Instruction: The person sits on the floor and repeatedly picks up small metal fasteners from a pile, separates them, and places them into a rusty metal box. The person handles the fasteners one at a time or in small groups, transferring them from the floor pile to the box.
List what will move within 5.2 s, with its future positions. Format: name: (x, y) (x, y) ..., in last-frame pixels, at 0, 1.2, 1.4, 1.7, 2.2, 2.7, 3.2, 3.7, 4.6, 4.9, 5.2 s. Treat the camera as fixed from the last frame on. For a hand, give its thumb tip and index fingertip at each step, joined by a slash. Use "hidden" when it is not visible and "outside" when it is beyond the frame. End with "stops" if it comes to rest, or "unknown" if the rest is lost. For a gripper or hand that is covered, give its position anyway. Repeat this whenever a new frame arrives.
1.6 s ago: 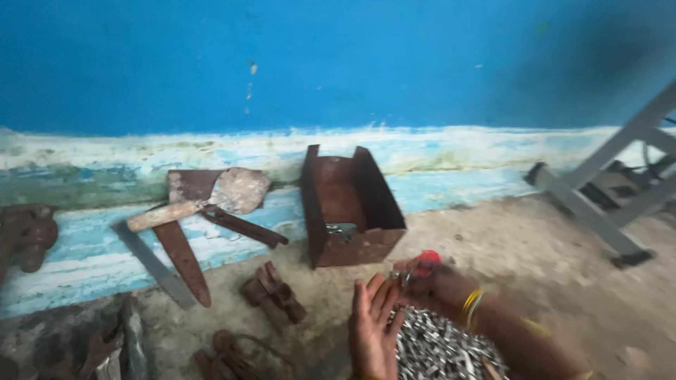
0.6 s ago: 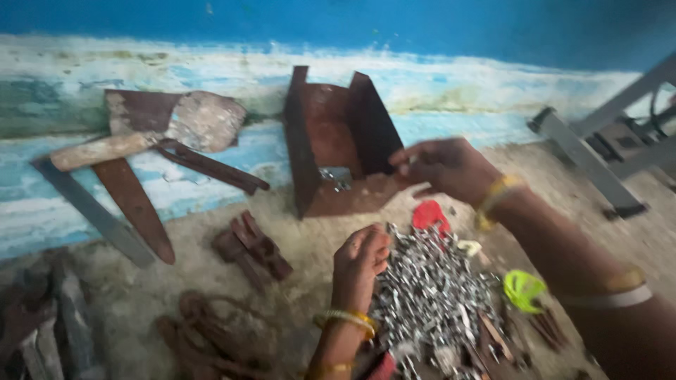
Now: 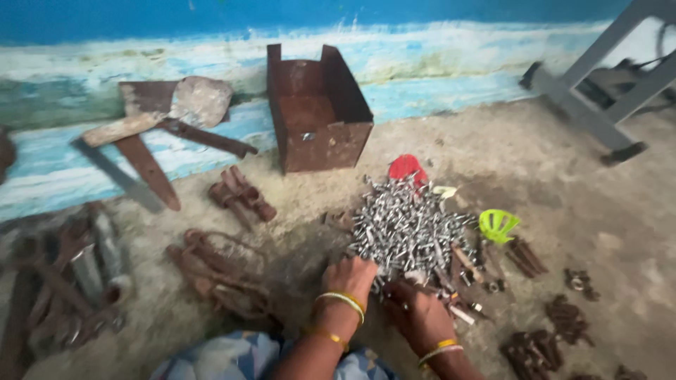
handful of silver screws: hidden hidden (416, 280) (408, 274) (396, 265) (398, 262) (400, 259) (402, 256) (402, 271) (400, 270) (387, 256)
left hand: (362, 272)/(365, 275) (371, 283)/(373, 283) (372, 281)/(373, 284) (388, 256)/(382, 260) (366, 277)/(360, 271) (367, 280)/(357, 269) (375, 258)/(367, 258) (366, 251)/(364, 251) (390, 260)/(381, 251) (397, 243)/(402, 225) (372, 185)/(367, 172)
right hand: (389, 307)/(387, 290) (407, 274)/(402, 275) (424, 281)/(414, 269) (397, 287)/(396, 277) (405, 270)/(397, 265) (399, 269)/(397, 262) (393, 277)/(390, 264) (404, 257)/(399, 258) (416, 250)/(393, 254) (407, 256)/(386, 251) (390, 251)/(374, 241)

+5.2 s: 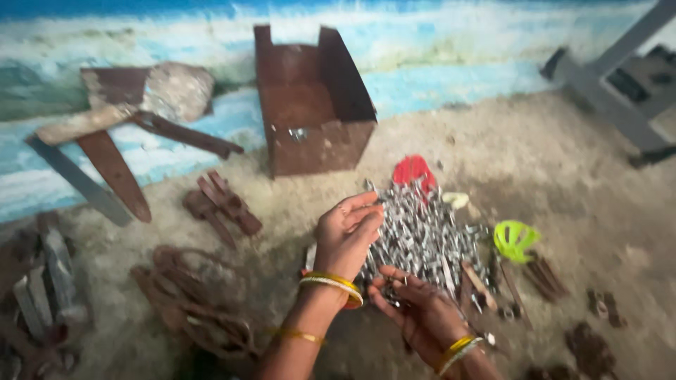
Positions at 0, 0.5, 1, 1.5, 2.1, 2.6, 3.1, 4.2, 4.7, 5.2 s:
handful of silver screws: (395, 290) (335, 107) (328, 150) hidden hidden hidden hidden hidden hidden hidden
handful of silver screws: hidden hidden hidden hidden hidden hidden (407, 310) hidden (415, 308) (487, 319)
left hand: (380, 212)/(375, 195) (288, 179)/(298, 160) (298, 175)/(310, 167) (291, 174)/(313, 169) (434, 310)/(430, 309) (420, 355)/(414, 339) (401, 294)/(407, 302) (421, 305)/(407, 302) (428, 321)/(422, 310) (424, 337)/(425, 334)
right hand: (399, 285)/(381, 271) (333, 102)/(324, 101) (329, 156)/(327, 160) (346, 123)/(341, 116) (452, 359)/(440, 341) (463, 362)/(448, 337) (444, 355)/(449, 344) (444, 339)/(433, 322) (446, 339)/(438, 326) (494, 305)/(482, 309)

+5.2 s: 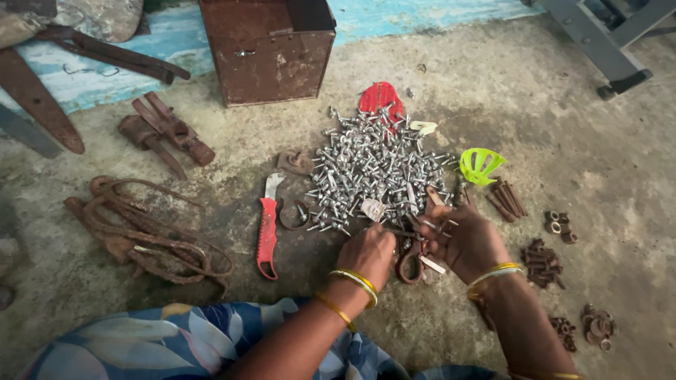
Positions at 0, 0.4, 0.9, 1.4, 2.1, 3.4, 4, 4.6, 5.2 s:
handful of silver screws: (440, 226) (412, 227) (377, 229) (373, 224) (346, 144) hidden hidden hidden hidden
left hand: (383, 250)/(385, 248) (398, 229)/(391, 230) (377, 204)/(383, 218) (350, 183)/(364, 196) (219, 108)/(284, 107) (211, 117)/(257, 114) (332, 210)/(328, 204) (337, 241)/(339, 240) (284, 196)/(294, 195)
right hand: (447, 212)/(436, 217) (409, 247)/(417, 238) (433, 222)/(429, 226) (420, 209)/(403, 211) (357, 140)/(351, 135) (293, 12)/(288, 7) (355, 227)/(348, 225) (400, 181)/(388, 184) (340, 245)/(340, 237)

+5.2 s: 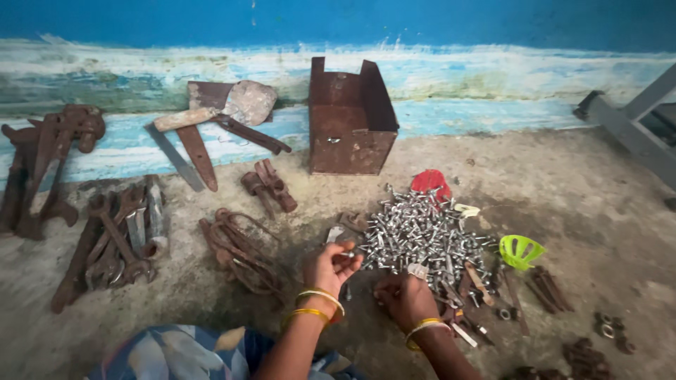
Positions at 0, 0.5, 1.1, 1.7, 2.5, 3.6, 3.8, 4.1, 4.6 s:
handful of silver screws: (346, 255) (362, 280) (362, 285) (363, 291) hidden (408, 276) (436, 267) (433, 272) (405, 213)
left hand: (338, 245)/(346, 246) (369, 296)/(364, 275) (362, 301)/(355, 283) (365, 301)/(362, 285) (372, 270)/(371, 272) (390, 291)/(386, 284) (389, 297)/(385, 289) (397, 291)/(390, 288) (411, 249)/(412, 247)
right hand: (378, 294)/(379, 288) (388, 302)/(387, 299) (401, 292)/(400, 287) (380, 295)/(375, 281) (417, 308)/(431, 302) (407, 268)/(407, 270) (440, 256)/(438, 257) (435, 260)/(423, 259) (415, 247)/(398, 246)

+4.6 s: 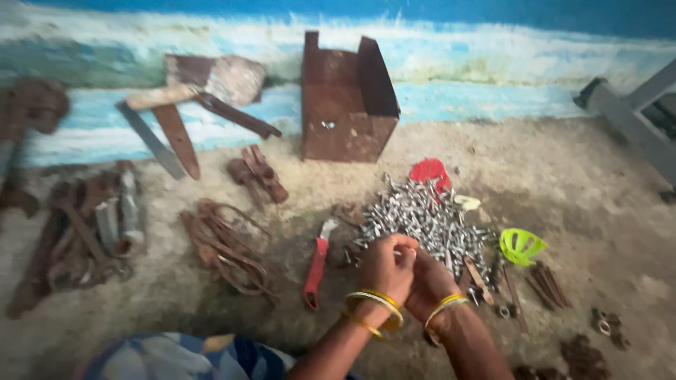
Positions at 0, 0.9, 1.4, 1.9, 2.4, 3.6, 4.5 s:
handful of silver screws: (402, 211) (355, 108) hidden hidden hidden hidden hidden
left hand: (409, 250)/(410, 248) (280, 139)/(317, 138) (269, 143)/(306, 144) (286, 150)/(319, 152) (343, 259)/(345, 255) (362, 258)/(360, 256) (371, 282)/(371, 280)
right hand: (413, 247)/(395, 246) (349, 114)/(344, 107) (337, 130)/(331, 131) (347, 106)/(339, 101) (366, 271)/(361, 256) (381, 278)/(381, 259) (389, 282)/(394, 270)

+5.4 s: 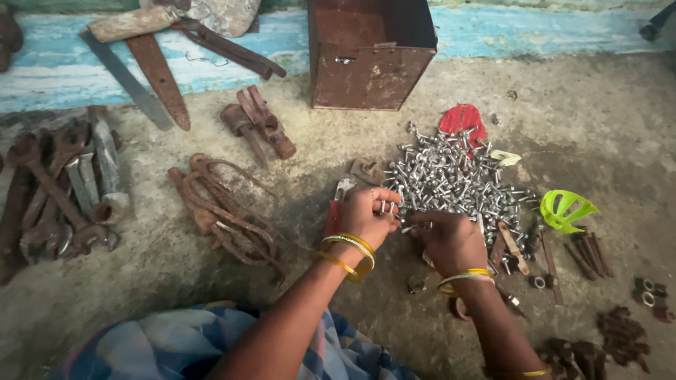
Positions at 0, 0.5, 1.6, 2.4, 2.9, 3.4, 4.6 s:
handful of silver screws: (387, 208) (438, 215) (383, 215) (395, 221) (402, 61) (359, 60) hidden
left hand: (389, 215)/(399, 200) (396, 210)/(402, 201) (387, 189)/(386, 202) (388, 159)/(405, 158) (272, 71)/(324, 69) (256, 65)/(303, 62) (377, 240)/(383, 236)
right hand: (417, 231)/(415, 219) (450, 203)/(434, 202) (413, 222)/(417, 217) (407, 203)/(389, 197) (387, 80)/(381, 78) (361, 65)/(353, 65) (457, 258)/(457, 236)

